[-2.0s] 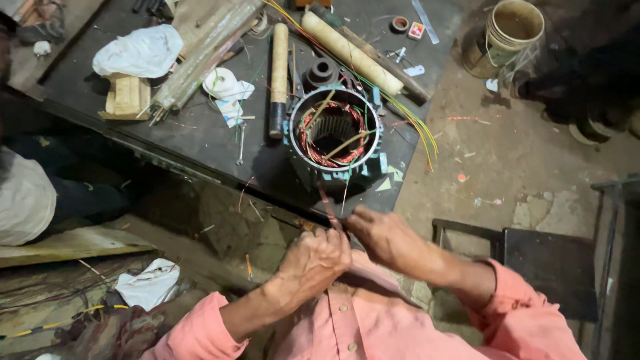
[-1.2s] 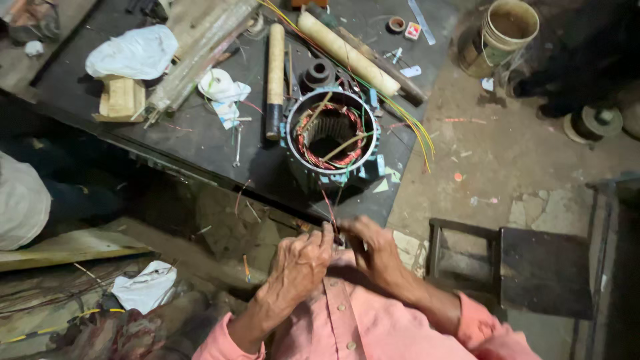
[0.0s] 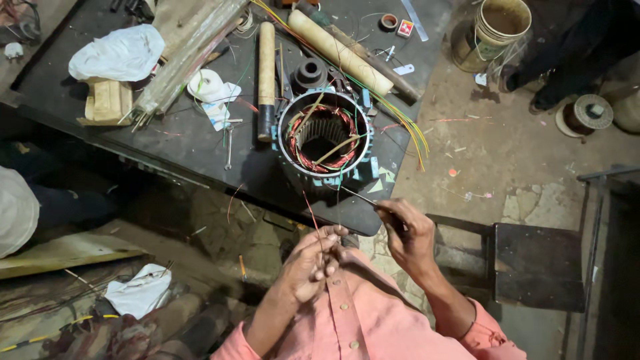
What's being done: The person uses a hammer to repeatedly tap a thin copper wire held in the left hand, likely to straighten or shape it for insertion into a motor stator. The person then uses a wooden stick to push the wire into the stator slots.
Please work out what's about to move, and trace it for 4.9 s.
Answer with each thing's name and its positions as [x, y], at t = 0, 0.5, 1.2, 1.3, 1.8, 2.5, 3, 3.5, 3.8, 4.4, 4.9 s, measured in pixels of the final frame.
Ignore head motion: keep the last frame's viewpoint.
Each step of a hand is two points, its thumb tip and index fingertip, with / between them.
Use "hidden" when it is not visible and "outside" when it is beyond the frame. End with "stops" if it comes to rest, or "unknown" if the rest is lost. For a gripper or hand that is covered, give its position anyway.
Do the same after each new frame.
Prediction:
thin metal scraping blade: [364, 199] [350, 190] [335, 228] [338, 191] [337, 226] [336, 209] [354, 203] [311, 229] [312, 227] [353, 216] [374, 199]
thin copper lead wire with green sleeve: [338, 203] [336, 203] [332, 204] [329, 210] [330, 203] [326, 206] [319, 199] stops
left hand: [334, 238]/[342, 233] [322, 251]/[325, 221] [320, 253]/[322, 228] [320, 250]/[321, 230] [313, 238]/[324, 227] [313, 238]/[324, 232] [295, 235]/[295, 205] [299, 238]/[310, 232] [301, 241]/[311, 235] [299, 230]/[296, 218] [320, 194]/[318, 185]
right hand: [382, 214]/[382, 206] [371, 212]/[364, 202] [351, 226]/[340, 220] [358, 215]/[350, 203] [356, 231]/[340, 215] [349, 229]/[342, 216] [373, 218]/[369, 207] [317, 220]/[316, 214] [305, 244]/[312, 217] [358, 219]/[356, 209] [380, 213]/[379, 208]

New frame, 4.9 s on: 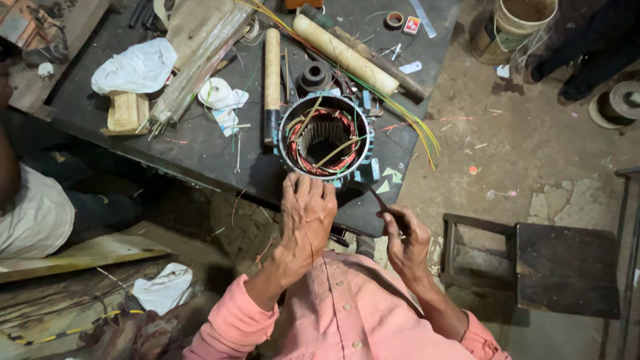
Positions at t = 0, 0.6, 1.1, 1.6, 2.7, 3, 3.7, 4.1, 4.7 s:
thin metal scraping blade: [379, 200] [321, 230] [322, 231] [340, 228] [357, 221] [366, 194] [313, 220] [327, 203] [350, 200]
left hand: [325, 197]/[323, 189] [312, 238]/[318, 235] [310, 238]/[321, 229] [325, 256]/[325, 230] [321, 240]/[322, 230] [311, 243]/[310, 216] [302, 229]/[313, 225] [304, 236]/[315, 231] [314, 257]/[320, 231]
right hand: [385, 214]/[384, 209] [330, 227]/[324, 219] [333, 231]/[326, 221] [352, 227]/[346, 218] [357, 219]/[357, 218] [377, 202]/[375, 200] [321, 211]/[316, 198] [328, 214]/[324, 201] [370, 217]/[355, 205]

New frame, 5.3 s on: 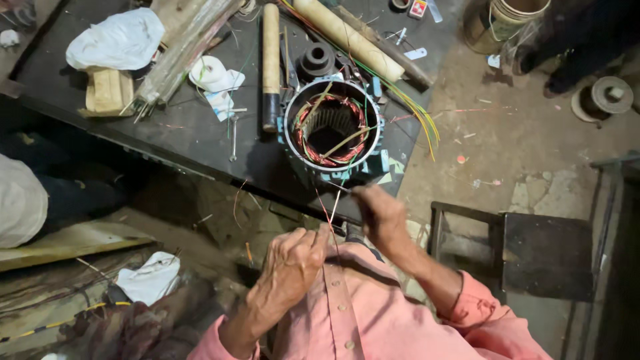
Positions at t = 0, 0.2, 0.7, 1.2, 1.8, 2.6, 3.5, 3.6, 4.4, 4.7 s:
thin metal scraping blade: [343, 188] [336, 209] [336, 213] [358, 193] [352, 217] [388, 188] [350, 221] [355, 194] [362, 219] [380, 177]
thin copper lead wire with green sleeve: [335, 206] [335, 201] [333, 198] [349, 200] [341, 202] [327, 194] [345, 200] [345, 200] [335, 200] [324, 192]
left hand: [316, 248]/[321, 223] [320, 242]/[320, 228] [317, 240]/[328, 233] [334, 252]/[338, 229] [329, 251]/[331, 226] [322, 233]/[330, 219] [338, 252]/[338, 230] [333, 245]/[339, 229] [325, 236]/[330, 226] [306, 233]/[305, 209]
right hand: [361, 220]/[351, 202] [333, 240]/[340, 213] [347, 217]/[339, 209] [382, 205]/[379, 197] [364, 226]/[359, 215] [405, 200]/[405, 196] [368, 216]/[360, 210] [366, 219]/[359, 206] [372, 220]/[363, 213] [392, 193]/[394, 186]

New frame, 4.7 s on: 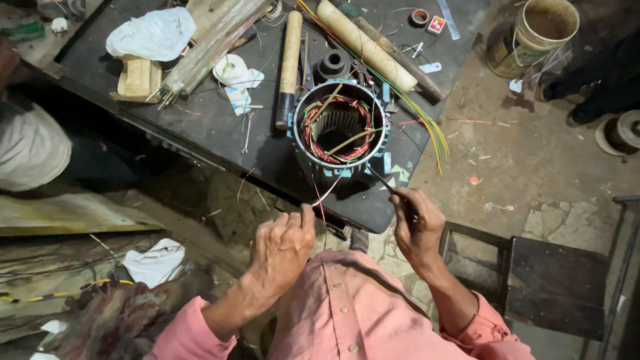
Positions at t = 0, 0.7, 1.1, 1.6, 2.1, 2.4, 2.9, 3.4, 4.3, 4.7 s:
thin metal scraping blade: [384, 183] [336, 222] [345, 198] [361, 215] [384, 188] [330, 205] [328, 196] [351, 222] [348, 199] [342, 225]
left hand: [304, 230]/[306, 206] [318, 233]/[328, 230] [319, 236]/[327, 230] [314, 233]/[317, 221] [300, 225]/[303, 212] [306, 228]/[315, 224] [305, 230]/[315, 223] [319, 233]/[330, 231] [316, 234]/[328, 226] [304, 218]/[314, 210]
right hand: [395, 200]/[398, 193] [344, 225]/[335, 212] [346, 219]/[348, 208] [360, 215]/[360, 207] [390, 201]/[392, 195] [329, 202]/[332, 194] [325, 196]/[327, 188] [358, 225]/[354, 213] [344, 224]/[353, 213] [342, 244]/[359, 230]

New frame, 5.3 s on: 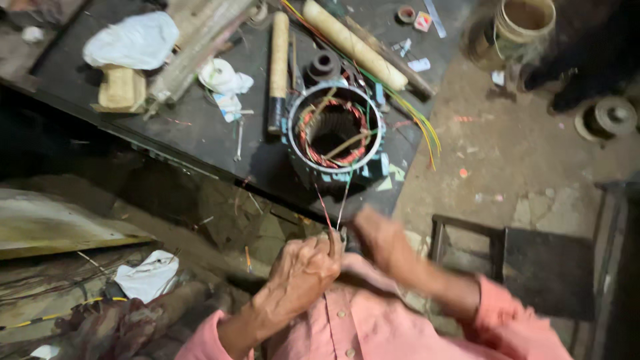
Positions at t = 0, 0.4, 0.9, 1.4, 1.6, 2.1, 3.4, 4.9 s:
thin metal scraping blade: [349, 223] [357, 211] [351, 232] [407, 194] [362, 185] [361, 204] [404, 131] [442, 90]
thin copper lead wire with green sleeve: [342, 206] [336, 202] [348, 201] [352, 194] [356, 207] [351, 206] [348, 179] [348, 179]
left hand: [330, 257]/[331, 237] [330, 254]/[330, 230] [327, 242]/[339, 237] [329, 241]/[328, 236] [339, 257]/[344, 233] [333, 257]/[335, 235] [295, 164]/[284, 147] [346, 248]/[327, 206]
right hand: [361, 226]/[357, 216] [356, 220]/[355, 214] [355, 233]/[361, 227] [412, 197]/[414, 192] [385, 222]/[371, 209] [365, 228]/[361, 219] [402, 135]/[405, 131] [438, 104]/[440, 101]

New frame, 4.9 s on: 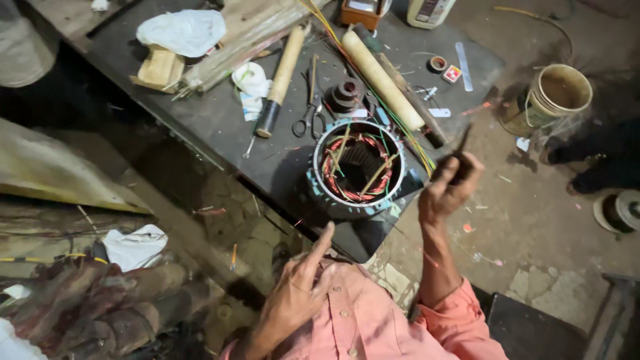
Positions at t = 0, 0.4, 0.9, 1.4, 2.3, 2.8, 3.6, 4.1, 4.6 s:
thin metal scraping blade: [463, 143] [488, 161] [489, 176] [527, 271] [360, 223] [321, 212] [325, 212] [329, 209] [322, 211]
motor stator with copper windings: [358, 167] [358, 167] [363, 167] [371, 172] stops
copper lead wire with tan sleeve: hidden hidden hidden hidden [305, 202] [315, 202] [325, 205] [327, 201] [319, 195]
left hand: [333, 271]/[325, 225] [308, 210]/[295, 172] [319, 167]/[312, 137] [291, 178]/[300, 144] [291, 223]/[299, 207] [291, 236]/[293, 238] [299, 225]/[300, 225] [305, 219]/[305, 220] [277, 225]/[282, 220]
right hand: [456, 155]/[459, 152] [474, 181]/[478, 178] [475, 192]/[475, 191] [505, 282]/[504, 284] [355, 237]/[353, 236] [302, 220]/[304, 223] [304, 222]/[312, 223] [311, 222]/[317, 217] [296, 215]/[298, 222]

